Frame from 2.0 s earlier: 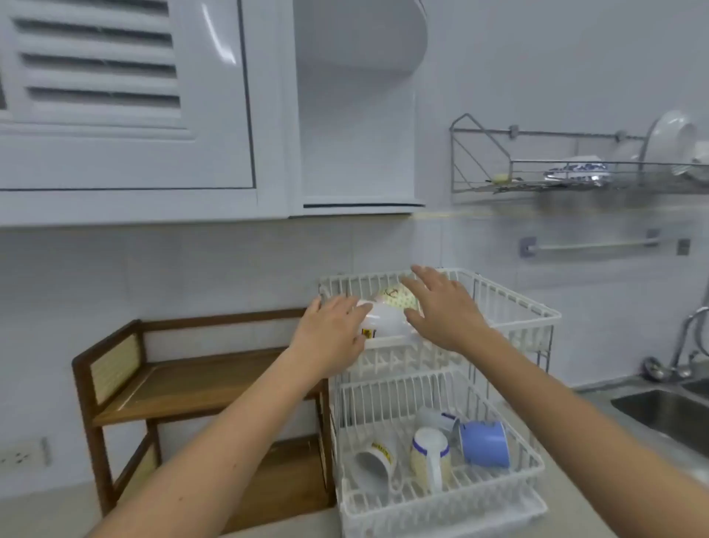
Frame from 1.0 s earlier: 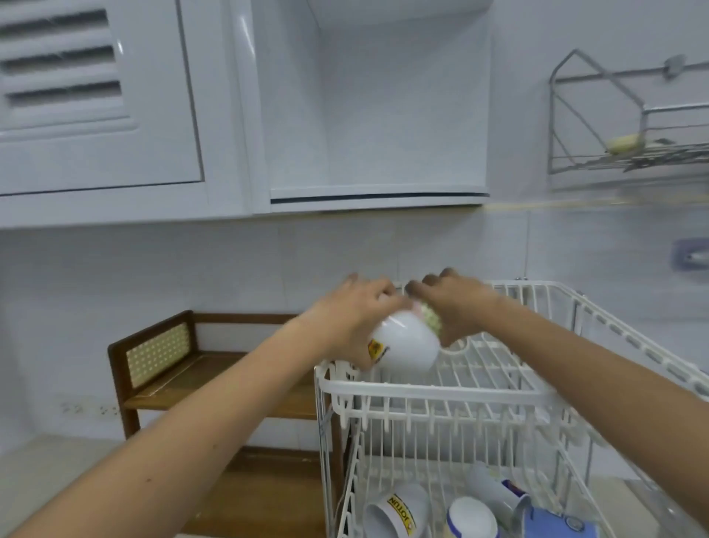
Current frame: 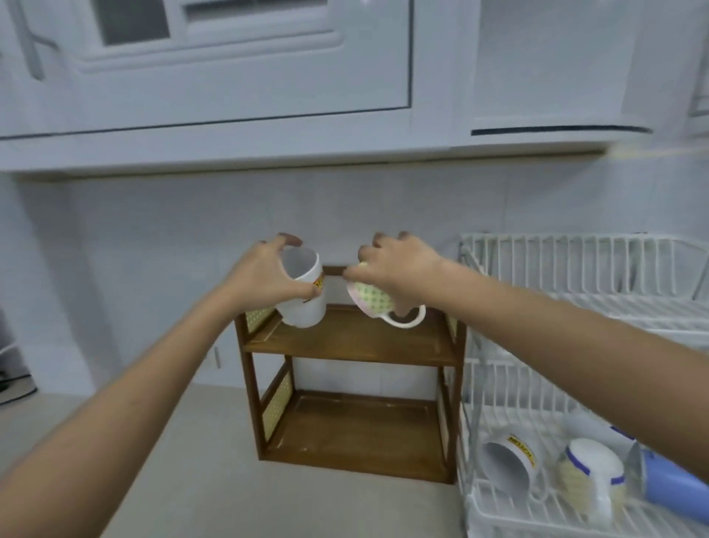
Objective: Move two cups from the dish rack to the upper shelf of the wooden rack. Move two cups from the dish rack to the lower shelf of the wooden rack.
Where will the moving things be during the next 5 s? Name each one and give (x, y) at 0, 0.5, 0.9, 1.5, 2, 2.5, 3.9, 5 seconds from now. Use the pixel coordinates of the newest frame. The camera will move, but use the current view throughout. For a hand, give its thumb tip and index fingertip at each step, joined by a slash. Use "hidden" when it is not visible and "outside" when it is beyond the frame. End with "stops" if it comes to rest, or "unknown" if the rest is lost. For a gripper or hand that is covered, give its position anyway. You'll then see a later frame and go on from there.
white Jotun mug: (301, 288) (286, 319) (295, 315) (299, 302) stops
green checkered anchor mug: (374, 297) (357, 320) (350, 315) stops
white Jotun mug: (512, 461) (512, 461) (512, 461) (512, 461) (512, 461) (523, 454) (480, 529) (306, 411)
yellow patterned mug: (592, 479) (592, 479) (592, 479) (592, 479) (592, 479) (592, 475) outside (347, 405)
left hand: (320, 290)/(301, 241) (302, 314)/(285, 281) (313, 308)/(286, 271) (314, 304)/(278, 276) (398, 418)/(410, 398) (550, 482)/(511, 427) outside/(487, 476) (315, 413)/(302, 381)
right hand: (398, 307)/(351, 269) (363, 328)/(339, 321) (338, 319)/(363, 285) (333, 317)/(370, 285) (470, 434)/(470, 412) (608, 490)/(603, 449) outside/(577, 503) (329, 406)/(363, 403)

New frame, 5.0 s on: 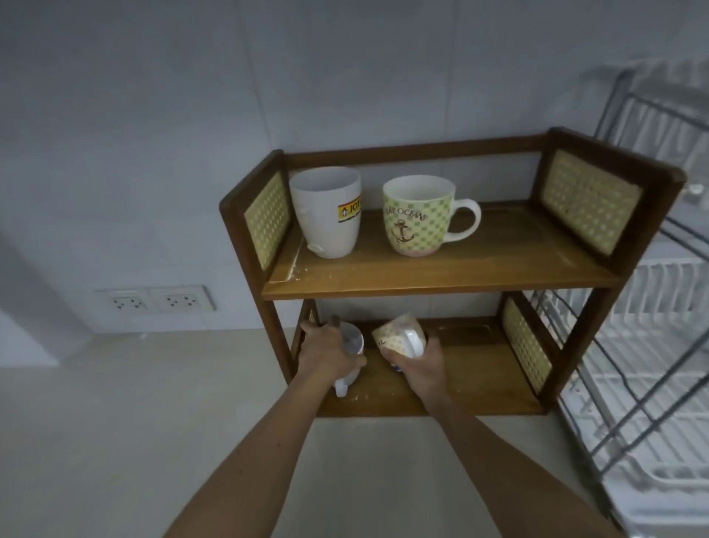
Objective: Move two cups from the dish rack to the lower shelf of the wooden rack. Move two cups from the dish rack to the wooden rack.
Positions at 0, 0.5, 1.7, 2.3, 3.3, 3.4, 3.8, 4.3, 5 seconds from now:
yellow patterned mug: (399, 339) (414, 347) stops
small white mug with blue label: outside outside outside outside outside outside (525, 475) (468, 414) (473, 380)
blue cartoon face mug: outside outside outside outside outside outside outside (546, 236) (523, 211)
left hand: (364, 358)/(335, 317) (369, 355)/(339, 314) outside outside outside outside (557, 491)/(516, 426) (505, 421)/(451, 367) (503, 391)/(461, 339)
right hand: (380, 347)/(416, 334) (407, 375)/(434, 337) outside outside outside outside outside (537, 248)/(536, 161) (518, 201)/(498, 158)

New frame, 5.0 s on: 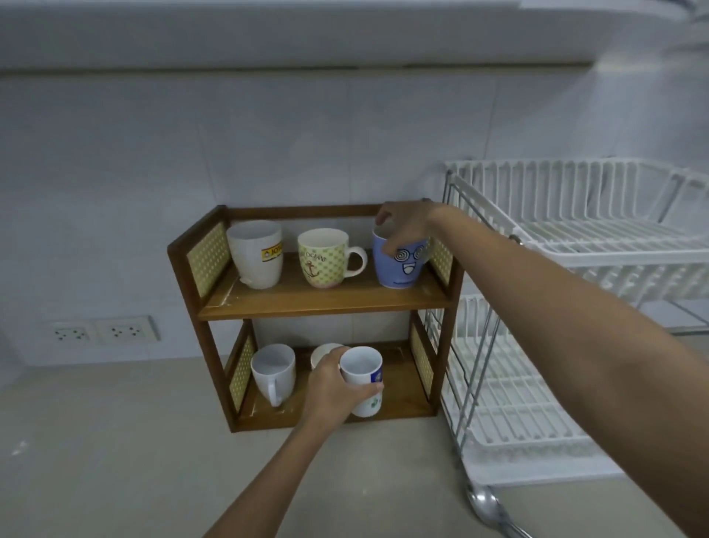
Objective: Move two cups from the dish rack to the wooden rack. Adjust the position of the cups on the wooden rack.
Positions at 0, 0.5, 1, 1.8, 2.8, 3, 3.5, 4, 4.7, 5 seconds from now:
white Jotun mug: (257, 254) (257, 254) (257, 254) (257, 254) (244, 256) (235, 252) (227, 252) (224, 247) (203, 225) (203, 225)
small white mug with blue label: (362, 380) (379, 359) (392, 367) (384, 366) stops
left hand: (381, 387)/(356, 350) (398, 364)/(372, 337) (407, 369)/(381, 349) (365, 384)/(369, 365) (277, 245)/(251, 241) (265, 247)/(260, 228) (265, 249)/(265, 215) (266, 250)/(268, 214) (323, 245)/(317, 205) (352, 259)/(344, 220)
right hand: (387, 250)/(379, 220) (392, 455)/(395, 421) (381, 499)/(396, 449) (377, 475)/(382, 438) (300, 255)/(316, 225) (304, 256)/(308, 223) (299, 250)/(306, 232) (305, 265)/(321, 233) (379, 246)/(365, 210) (400, 259)/(369, 229)

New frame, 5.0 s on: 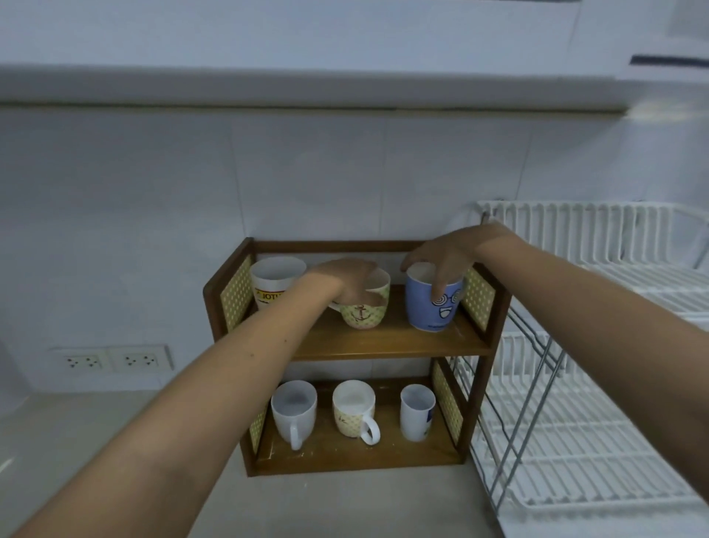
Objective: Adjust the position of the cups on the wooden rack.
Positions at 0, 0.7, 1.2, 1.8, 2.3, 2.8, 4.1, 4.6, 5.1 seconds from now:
white Jotun mug: (277, 282) (277, 282) (277, 282) (280, 299) (280, 293) stops
left hand: (386, 300)/(376, 258) (379, 290)/(364, 264) (363, 264)/(351, 246) (304, 285)/(288, 256) (301, 425)/(315, 405) (325, 407)/(292, 392) (315, 408)/(309, 372) (379, 418)/(359, 380) (373, 421)/(357, 382)
right hand: (437, 303)/(402, 268) (435, 302)/(421, 263) (437, 305)/(406, 267) (345, 309)/(355, 264) (364, 413)/(355, 402) (348, 412)/(333, 396) (347, 424)/(364, 390) (395, 415)/(418, 394) (417, 420)/(394, 387)

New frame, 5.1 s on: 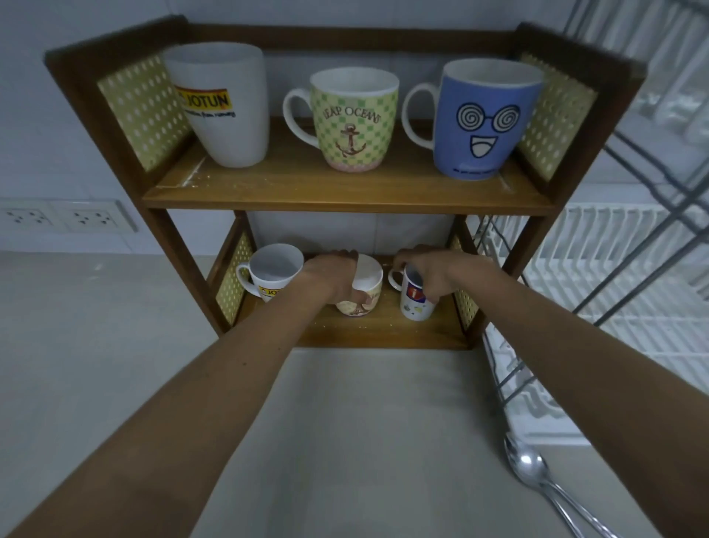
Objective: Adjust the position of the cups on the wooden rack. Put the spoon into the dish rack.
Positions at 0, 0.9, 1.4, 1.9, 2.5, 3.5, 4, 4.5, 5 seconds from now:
metal spoon: (557, 488) (557, 488) (557, 488) (557, 488) (564, 493) (595, 519) (668, 337) (589, 317) (570, 320)
metal spoon: (551, 499) (551, 499) (551, 499) (551, 499) (551, 499) outside (582, 339) (526, 318) (524, 327)
left hand: (369, 298)/(353, 254) (369, 298)/(354, 254) (369, 298)/(357, 248) (380, 402)/(381, 359) outside outside (686, 403)/(668, 395) (584, 346)/(568, 339) (572, 351)/(569, 351)
right hand: (423, 301)/(398, 262) (415, 295)/(412, 265) (420, 296)/(417, 267) (441, 415)/(436, 355) outside/(599, 510) outside (707, 376)/outside (614, 340)/(622, 337) (592, 343)/(595, 337)

